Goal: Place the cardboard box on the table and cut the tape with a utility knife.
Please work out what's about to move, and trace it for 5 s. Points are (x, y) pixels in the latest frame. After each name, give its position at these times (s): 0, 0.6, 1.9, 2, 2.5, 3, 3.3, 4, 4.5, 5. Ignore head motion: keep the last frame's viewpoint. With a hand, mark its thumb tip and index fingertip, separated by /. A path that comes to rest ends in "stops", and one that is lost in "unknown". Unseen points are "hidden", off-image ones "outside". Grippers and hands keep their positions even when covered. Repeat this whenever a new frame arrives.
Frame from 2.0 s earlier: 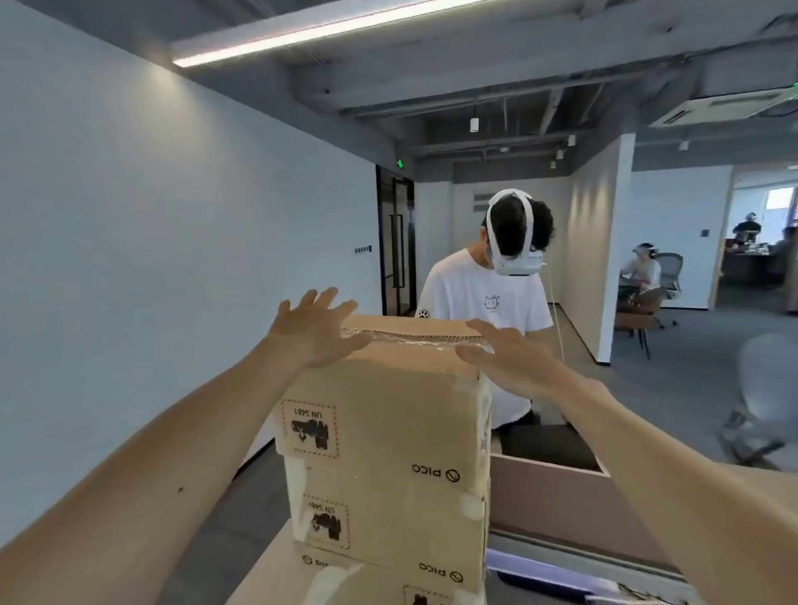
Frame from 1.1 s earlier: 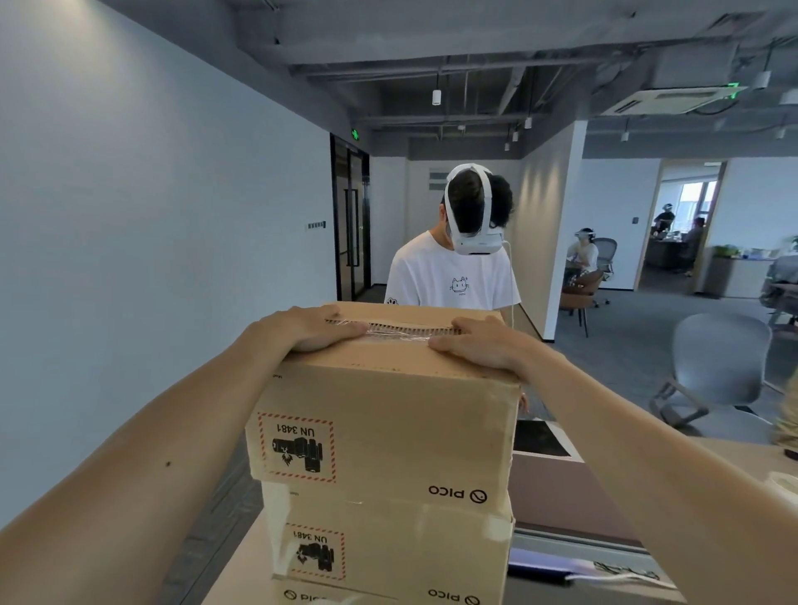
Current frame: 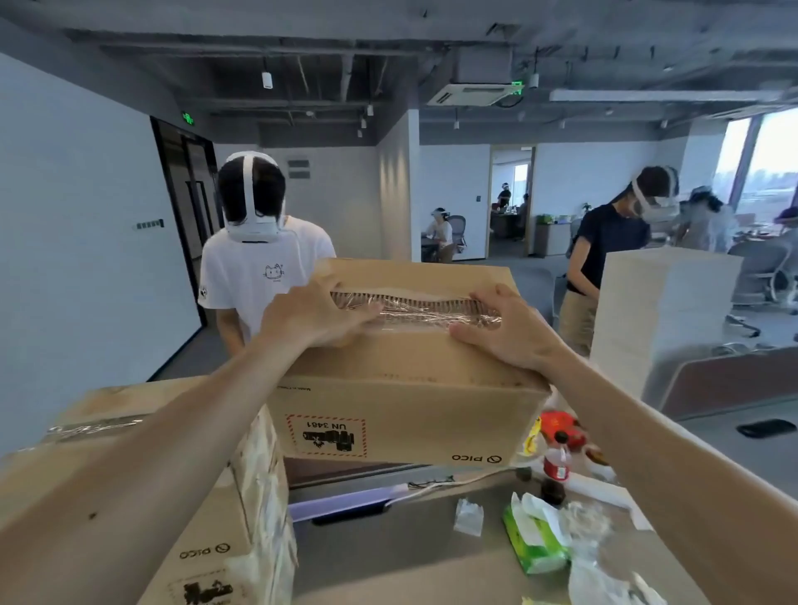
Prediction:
brown cardboard box: (405, 359) (467, 526) outside outside outside outside outside stops
yellow utility knife: hidden hidden outside outside outside (536, 604) (528, 604) (511, 543) outside outside
left hand: (383, 304)/(340, 277) (443, 487)/(386, 451) outside outside outside/(473, 591) (505, 594)/(472, 569) (505, 593)/(472, 570) (474, 567)/(472, 575) (413, 604)/outside outside
right hand: (450, 326)/(466, 293) (506, 506)/(509, 453) outside outside outside outside/(531, 596) (534, 603)/(528, 595) (524, 549)/(532, 548) outside outside

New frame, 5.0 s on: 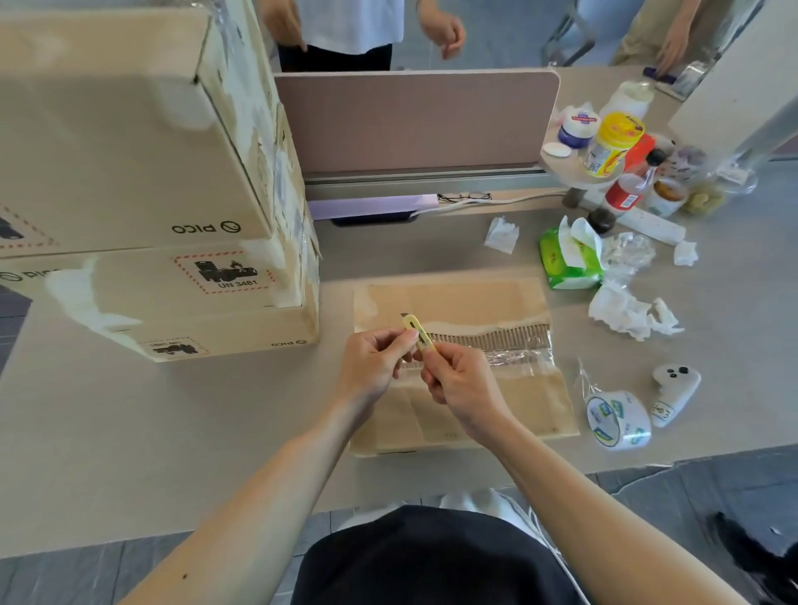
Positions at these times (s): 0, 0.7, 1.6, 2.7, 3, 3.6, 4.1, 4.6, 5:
yellow utility knife: (421, 334) (407, 331) (379, 354) (442, 352) (442, 351) (499, 349) (535, 346) (571, 346) (611, 341)
left hand: (413, 332)/(421, 348) (377, 328)/(379, 336) (372, 379)/(369, 325) (384, 383)/(375, 323) (436, 382)/(416, 312) (443, 376)/(415, 305) (481, 378)/(462, 303) (480, 379)/(458, 304) (490, 372)/(457, 305)
right hand: (426, 348)/(414, 368) (410, 344)/(402, 341) (381, 354)/(392, 363) (452, 342)/(464, 355) (451, 344)/(456, 353) (511, 339)/(515, 349) (547, 338)/(550, 348) (588, 336)/(589, 349) (627, 337)/(635, 350)

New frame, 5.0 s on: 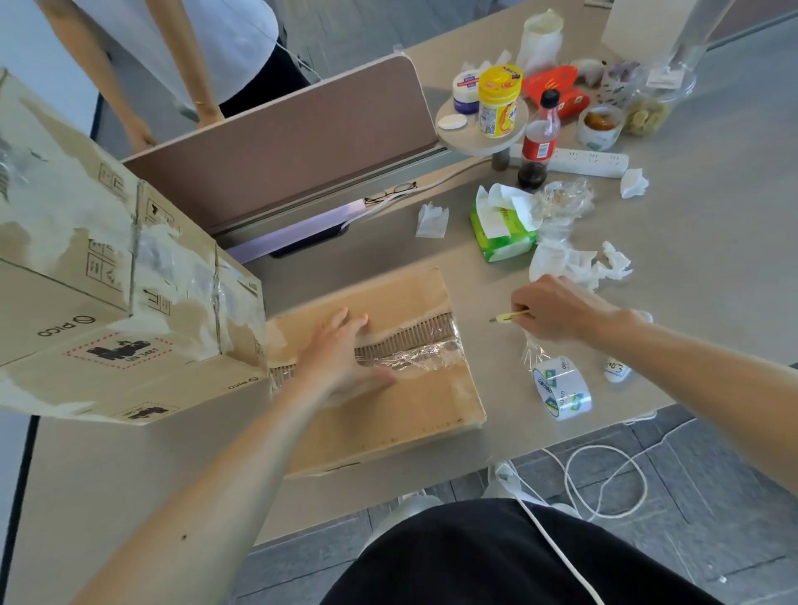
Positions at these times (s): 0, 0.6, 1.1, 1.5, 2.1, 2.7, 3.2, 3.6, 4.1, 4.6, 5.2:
brown cardboard box: (372, 368) (374, 374) (376, 374) (377, 373) (374, 373) (371, 371) (366, 372) (366, 372) (360, 373) stops
yellow utility knife: (510, 316) (482, 329) (468, 327) (467, 333) (474, 360) (487, 348) (383, 346) (291, 378) (248, 389) (262, 390) (253, 403)
left hand: (396, 376)/(364, 314) (400, 362)/(416, 285) (411, 355)/(419, 285) (411, 359)/(421, 282) (406, 358)/(421, 282) (411, 358)/(410, 295) (369, 346)/(382, 351) (282, 364)/(303, 374) (245, 391)/(254, 407) (259, 392)/(253, 420) (255, 405)/(235, 430)
right hand: (523, 308)/(531, 320) (487, 333)/(486, 346) (476, 331)/(472, 345) (475, 339)/(489, 366) (480, 364)/(508, 385) (492, 349)/(494, 370) (376, 328)/(375, 359) (276, 357)/(289, 394) (297, 396)/(295, 355) stops

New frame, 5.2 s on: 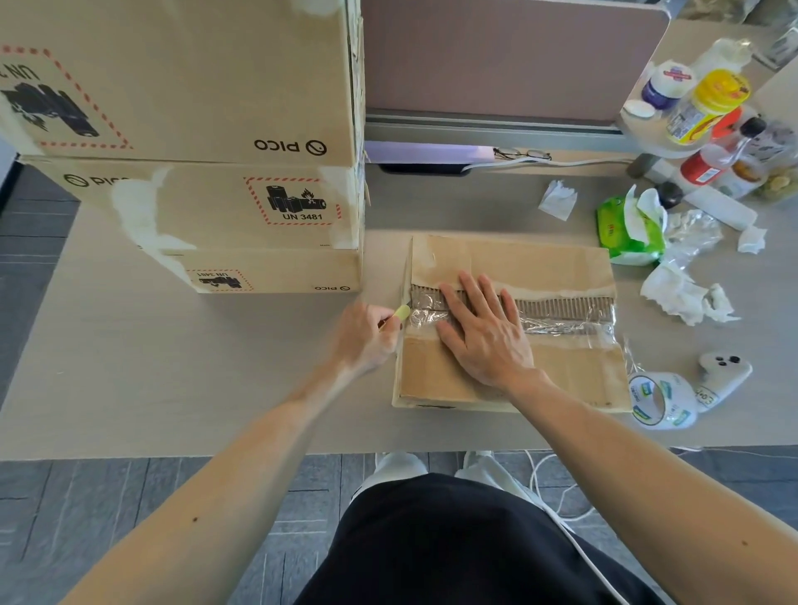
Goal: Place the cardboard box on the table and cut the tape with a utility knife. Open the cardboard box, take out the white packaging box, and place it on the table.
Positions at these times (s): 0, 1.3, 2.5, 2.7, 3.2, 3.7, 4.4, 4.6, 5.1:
brown cardboard box: (511, 322) (512, 323) (511, 325) (509, 323) (531, 303) (539, 302) (542, 305) (534, 328) (534, 333)
yellow utility knife: (399, 314) (380, 344) (352, 412) stops
left hand: (396, 317)/(379, 335) (375, 347)/(371, 371) (445, 285)/(417, 253) (476, 295)/(448, 231) (498, 274)/(469, 223) (500, 275)/(468, 224) (514, 290)/(500, 227) (523, 307)/(504, 228) (548, 223)/(505, 233)
right hand: (443, 320)/(445, 282) (442, 320)/(446, 283) (493, 336)/(509, 294) (506, 336)/(521, 293) (531, 305)/(536, 289) (533, 305)/(548, 287) (607, 335)/(606, 339) (586, 366)/(586, 329) (558, 350)/(580, 306)

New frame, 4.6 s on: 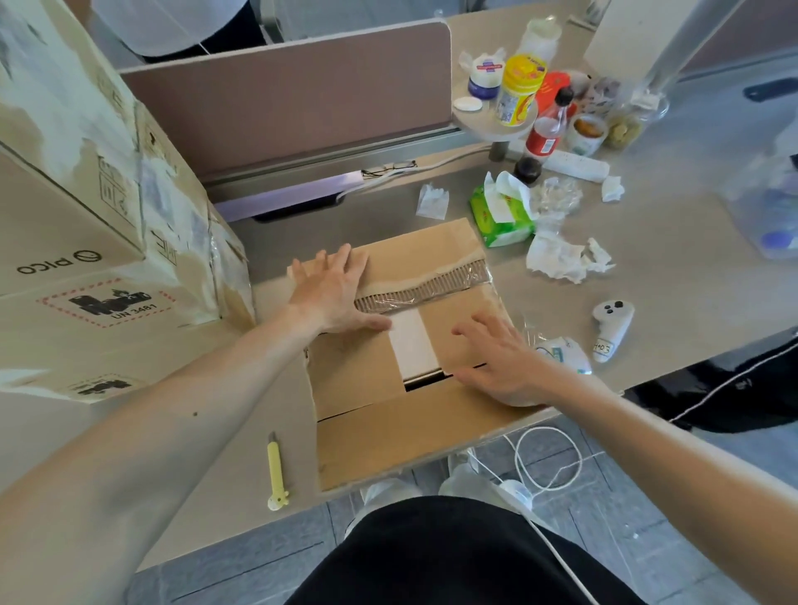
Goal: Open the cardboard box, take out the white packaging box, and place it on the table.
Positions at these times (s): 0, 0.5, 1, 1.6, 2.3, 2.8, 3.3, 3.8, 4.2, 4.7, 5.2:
brown cardboard box: (405, 343) (407, 348) (409, 328) (411, 331) (437, 333) (427, 336) (432, 335) (476, 327) stops
white packaging box: (411, 341) (411, 341) (411, 341) (411, 341) (411, 341) (411, 341) (411, 341) (461, 311) (458, 310) (463, 306) (469, 302)
left hand: (393, 325)/(362, 254) (376, 246)/(354, 262) (351, 227)/(325, 183) (384, 315)/(375, 288) (338, 290)/(330, 307) (286, 328)/(287, 316) (311, 335)/(311, 308) (341, 322)/(336, 302) (383, 329)/(337, 306) (394, 335)/(336, 322) (414, 334)/(357, 303)
right hand: (453, 368)/(452, 329) (435, 356)/(447, 307) (429, 353)/(441, 303) (423, 309)/(417, 286) (454, 272)/(446, 250) (516, 276)/(508, 260) (522, 301)/(500, 266) (523, 296)/(505, 266) (500, 306)/(502, 279) (496, 313)/(499, 285) (472, 316)/(477, 267)

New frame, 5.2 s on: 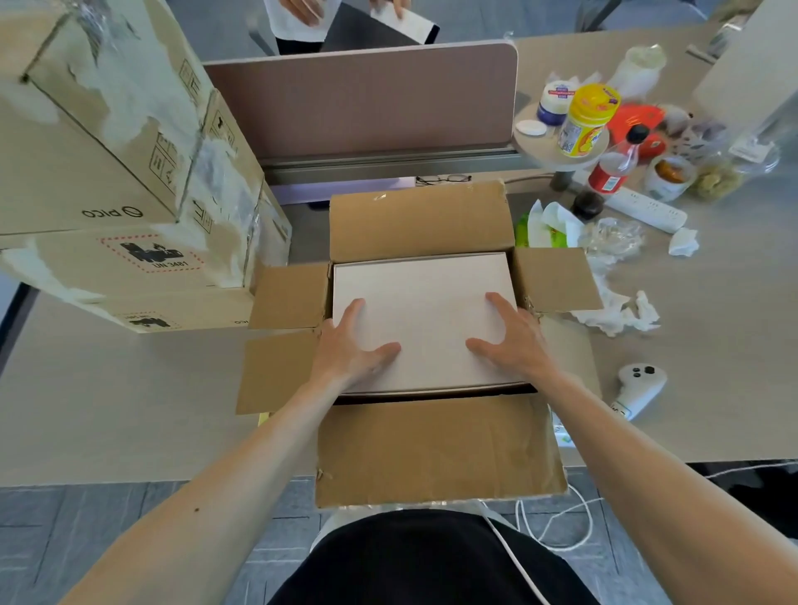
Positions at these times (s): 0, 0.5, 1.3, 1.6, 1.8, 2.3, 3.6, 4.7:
white packaging box: (426, 323) (436, 304) (442, 278) (434, 260) (406, 254) (276, 343) (51, 388) outside
left hand: (402, 343)/(361, 301) (397, 298)/(362, 267) (398, 269)/(364, 240) (399, 280)/(346, 219) (373, 292)/(307, 230) (248, 379)/(157, 341) (20, 389)/(7, 374) (34, 366)/(15, 345)
right hand: (467, 340)/(488, 293) (481, 314)/(510, 272) (488, 286)/(519, 246) (476, 277)/(512, 218) (443, 279)/(477, 200) (320, 342)/(333, 256) (105, 388)/(151, 354) (107, 371)/(128, 364)

